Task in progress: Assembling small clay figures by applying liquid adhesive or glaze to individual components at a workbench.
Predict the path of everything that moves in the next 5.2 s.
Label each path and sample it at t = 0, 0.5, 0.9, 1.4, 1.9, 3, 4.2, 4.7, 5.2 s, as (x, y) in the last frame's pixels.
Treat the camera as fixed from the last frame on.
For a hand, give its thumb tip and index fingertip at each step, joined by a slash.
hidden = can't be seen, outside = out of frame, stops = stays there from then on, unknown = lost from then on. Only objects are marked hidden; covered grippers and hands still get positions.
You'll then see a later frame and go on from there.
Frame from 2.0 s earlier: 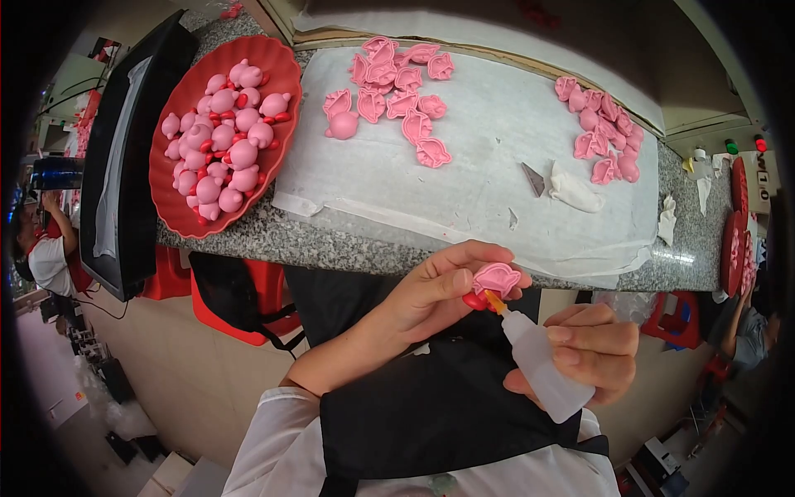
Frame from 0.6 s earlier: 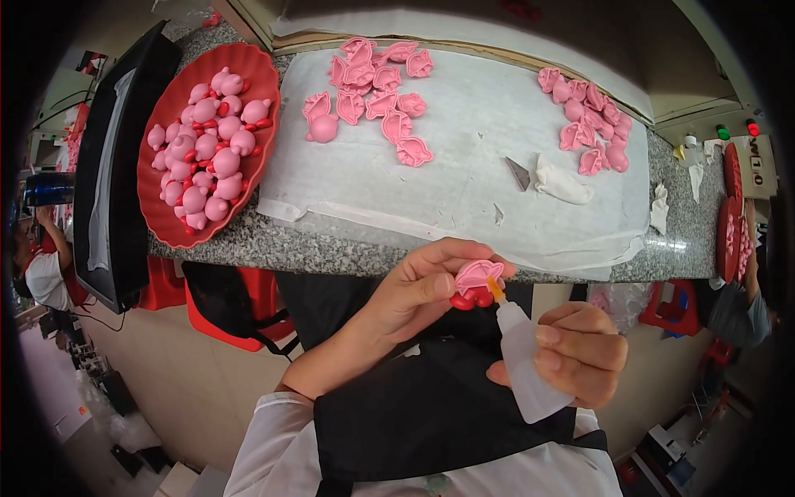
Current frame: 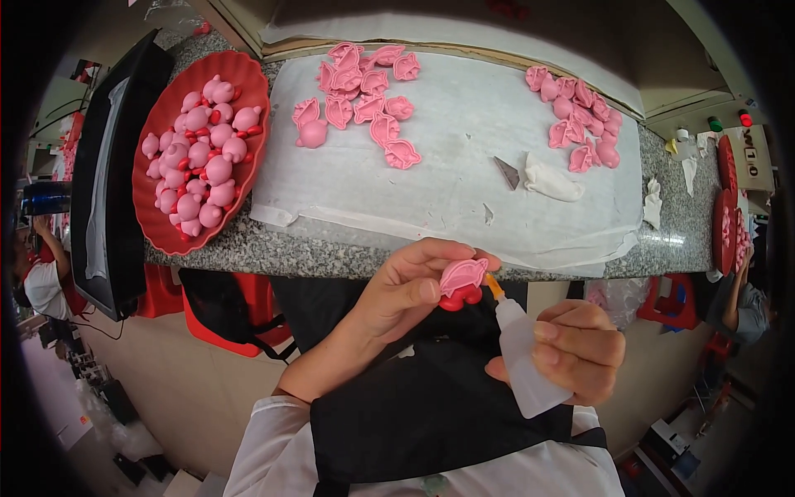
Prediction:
glue bottle with orange nozzle: (528, 358) (539, 355) (539, 353) (530, 353) (529, 358) (546, 355) (533, 371) (526, 374) (519, 372)
left hand: (431, 292)/(468, 247) (431, 289)/(462, 243) (434, 292)/(460, 243) (437, 295)/(461, 244) (424, 280)/(461, 232) (430, 279)/(457, 228) (431, 281)/(460, 228) (434, 280)/(465, 232) unknown
right hand: (478, 361)/(536, 356) (481, 359)/(552, 351) (484, 360)/(556, 350) (482, 357)/(542, 352) (479, 367)/(542, 355) (487, 364)/(564, 350) (481, 380)/(546, 368) (476, 386)/(539, 372) (471, 385)/(525, 370)

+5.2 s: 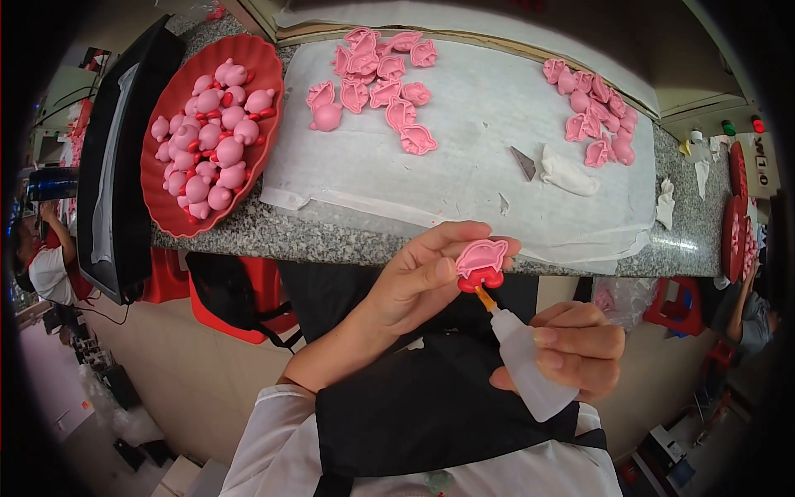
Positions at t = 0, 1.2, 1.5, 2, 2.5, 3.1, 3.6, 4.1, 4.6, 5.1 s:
pink figure half with red feet: hidden (484, 263) (460, 261) (487, 256) (496, 262) (509, 275) (511, 277) (517, 291) (518, 293) (520, 311)
glue bottle with orange nozzle: (532, 365) (586, 351) (644, 222) (641, 199) (626, 220) (574, 291) (573, 293) (569, 290) (569, 292) (558, 283)
pink figure half shell: (596, 154) (596, 154) (596, 154) (617, 183) (610, 206) (523, 278) (521, 280) (527, 293) (527, 292) (525, 305)
right hand: (482, 377)/(540, 363) (535, 363)/(610, 338) (630, 227)/(655, 212) (616, 186)/(619, 170) (609, 224)/(616, 201) (519, 303)/(537, 261) (518, 303)/(535, 262) (524, 319)/(531, 259) (521, 322)/(526, 272) (547, 314)/(509, 288)

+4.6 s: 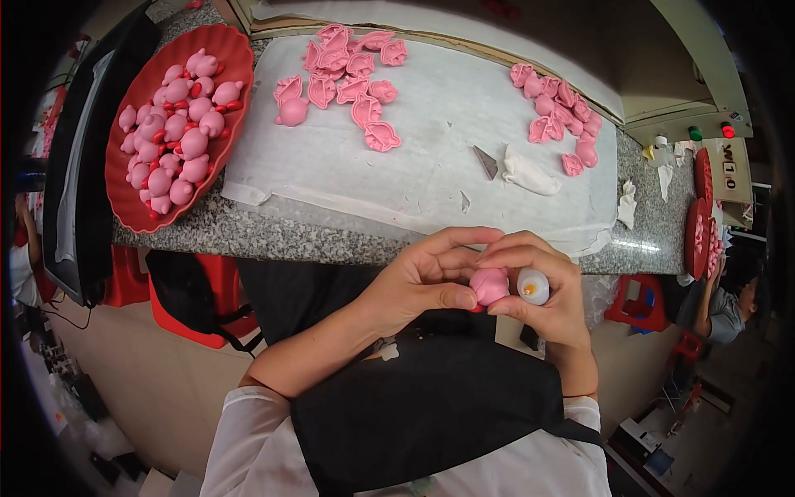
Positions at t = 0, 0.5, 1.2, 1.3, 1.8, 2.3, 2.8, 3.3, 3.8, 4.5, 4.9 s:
pink figure half with red feet: (482, 288) (485, 306) (474, 294) (475, 289) (473, 297) (468, 303) (455, 291) (449, 270) (442, 276) (446, 281) (454, 285)
glue bottle with orange nozzle: (533, 287) (522, 278) (515, 286) (521, 294) (517, 311) (509, 325) (501, 311) (491, 287) (504, 291) (530, 275) (512, 265)
pink figure half shell: (492, 286) (490, 298) (481, 287) (482, 285) (479, 298) (473, 305) (460, 291) (453, 269) (445, 273) (450, 273) (460, 278)
left hand: (477, 301)/(494, 233) (478, 328)/(502, 295) (460, 315)/(483, 264) (456, 307)/(473, 255) (459, 309)/(472, 285) (452, 311)/(464, 290) (431, 291)/(449, 275) (424, 273)/(445, 254) (432, 312)/(435, 240) (446, 294)/(461, 256) (435, 258)/(482, 275)
right hand: (486, 317)/(489, 268) (512, 308)/(472, 284) (489, 310)/(477, 273) (466, 322)/(486, 266) (452, 334)/(486, 279) (438, 338)/(481, 288) (430, 321)/(466, 277) (428, 294)/(463, 252) (447, 300)/(470, 278) (488, 290)/(498, 253) (482, 291)/(471, 263)

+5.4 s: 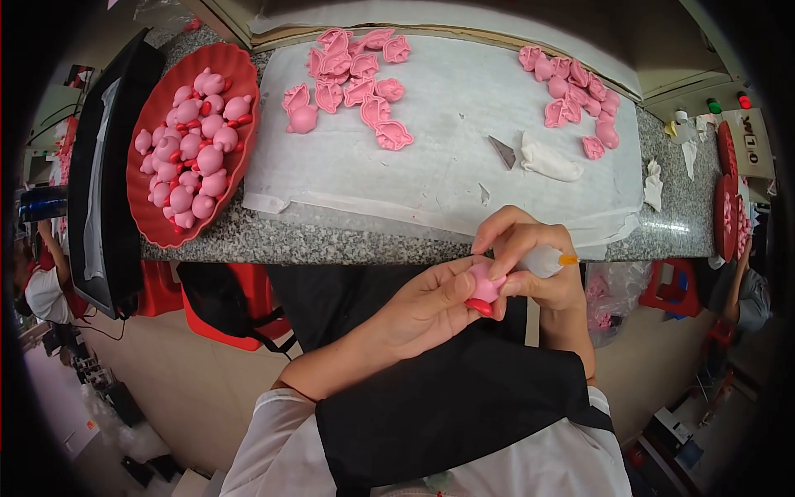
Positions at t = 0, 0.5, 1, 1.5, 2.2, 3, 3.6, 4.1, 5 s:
pink figure half with red feet: (482, 288) (479, 295) (480, 292) (467, 263) (467, 256) (484, 302) (488, 304) (486, 304) (487, 260)
glue bottle with orange nozzle: (540, 260) (531, 260) (531, 257) (595, 219) (601, 232) (546, 270) (536, 271) (538, 273) (530, 263)
pink figure half shell: (486, 282) (483, 290) (483, 288) (471, 257) (471, 250) (489, 297) (493, 298) (490, 299) (495, 260)
crumpled white tissue: (550, 159) (550, 159) (550, 159) (546, 181) (562, 187) (555, 188) stops
left hand: (465, 270)/(508, 276) (470, 275)/(508, 274) (468, 267)/(503, 269) (453, 245)/(486, 250) (451, 240)/(485, 242) (476, 275)/(516, 275) (479, 283)/(511, 287) (476, 281)/(514, 278) (478, 286)/(483, 251)
right hand: (506, 288)/(498, 270) (496, 287)/(492, 276) (497, 281)/(489, 266) (556, 206)/(565, 196) (568, 220)/(576, 208) (501, 299)/(503, 284) (507, 306)/(496, 285) (505, 302)/(501, 292) (493, 279)/(496, 236)

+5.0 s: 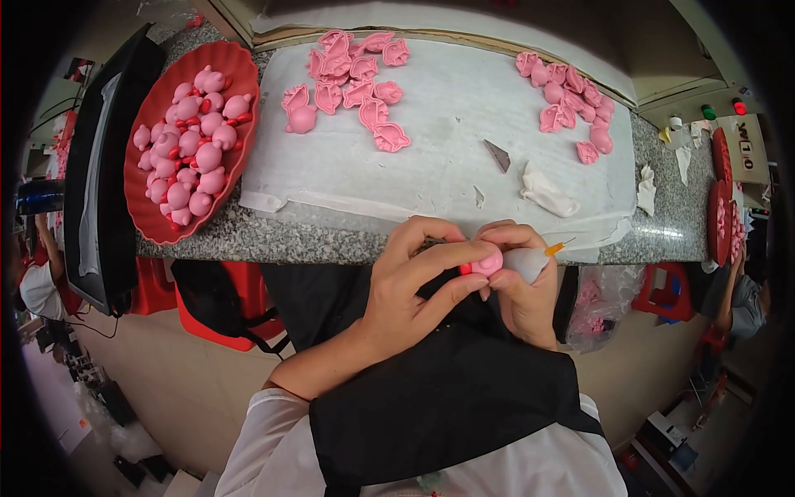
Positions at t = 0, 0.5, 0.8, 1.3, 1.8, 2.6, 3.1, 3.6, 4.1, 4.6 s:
pink figure half with red feet: (482, 261) (477, 272) (468, 262) (463, 256) (462, 265) (453, 264) (435, 268) (442, 278) (432, 270) (427, 282)
glue bottle with orange nozzle: (524, 263) (521, 288) (515, 286) (518, 283) (530, 271) (521, 271) (554, 276) (610, 316) (582, 343) (538, 379)
pink figure half shell: (489, 261) (481, 273) (473, 264) (467, 256) (463, 259) (455, 264) (438, 268) (444, 279) (433, 270) (428, 285)
left hand: (473, 287)/(478, 252) (468, 282)/(475, 265) (452, 263)/(461, 246) (440, 254)/(455, 229) (436, 246)/(484, 245) (461, 276)/(474, 241) (456, 287)/(457, 253) (465, 298)/(456, 254) (461, 292)/(446, 245) (461, 307)/(443, 265)
right hand: (488, 279)/(490, 237) (462, 290)/(482, 257) (454, 292)/(482, 249) (461, 285)/(486, 246) (483, 276)/(490, 242) (472, 277)/(483, 252) (541, 303)/(549, 243) (601, 343)/(622, 298) (538, 376)/(600, 331) (490, 403)/(557, 370)

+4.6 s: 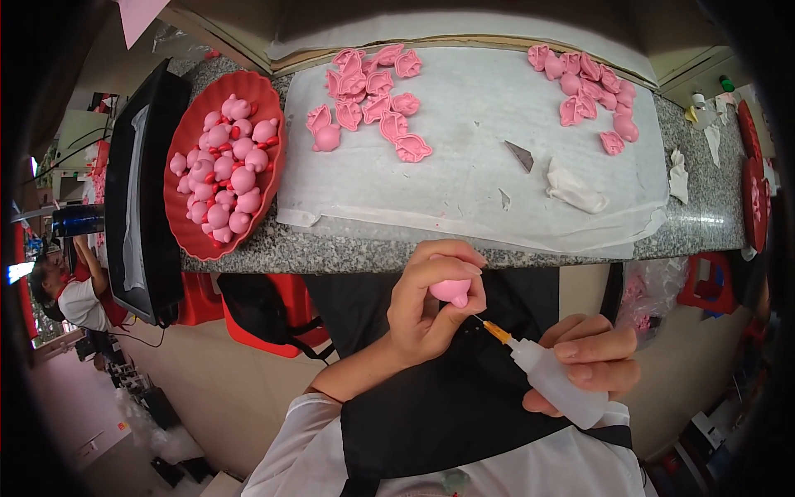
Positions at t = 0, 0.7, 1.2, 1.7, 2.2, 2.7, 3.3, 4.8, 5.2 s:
pink figure half with red feet: (451, 287) (449, 291) (451, 290) (453, 287) (454, 286) (450, 266) (463, 272) (465, 258) (465, 246)
glue bottle with orange nozzle: (559, 384) (548, 388) (544, 388) (541, 388) (538, 386) (583, 279) (513, 247) (507, 230) (509, 224)
pink figure half shell: (452, 290) (451, 295) (452, 295) (454, 290) (455, 290) (451, 265) (464, 270) (465, 252) (465, 239)
left hand: (485, 310)/(466, 269) (481, 307)/(470, 277) (484, 306)/(466, 278) (484, 299)/(471, 273) (485, 298)/(472, 271) (447, 291)/(464, 233) (455, 292)/(486, 249) (463, 259)/(485, 232) (458, 243)/(480, 208)
right hand: (512, 407)/(577, 375) (497, 402)/(560, 385) unknown

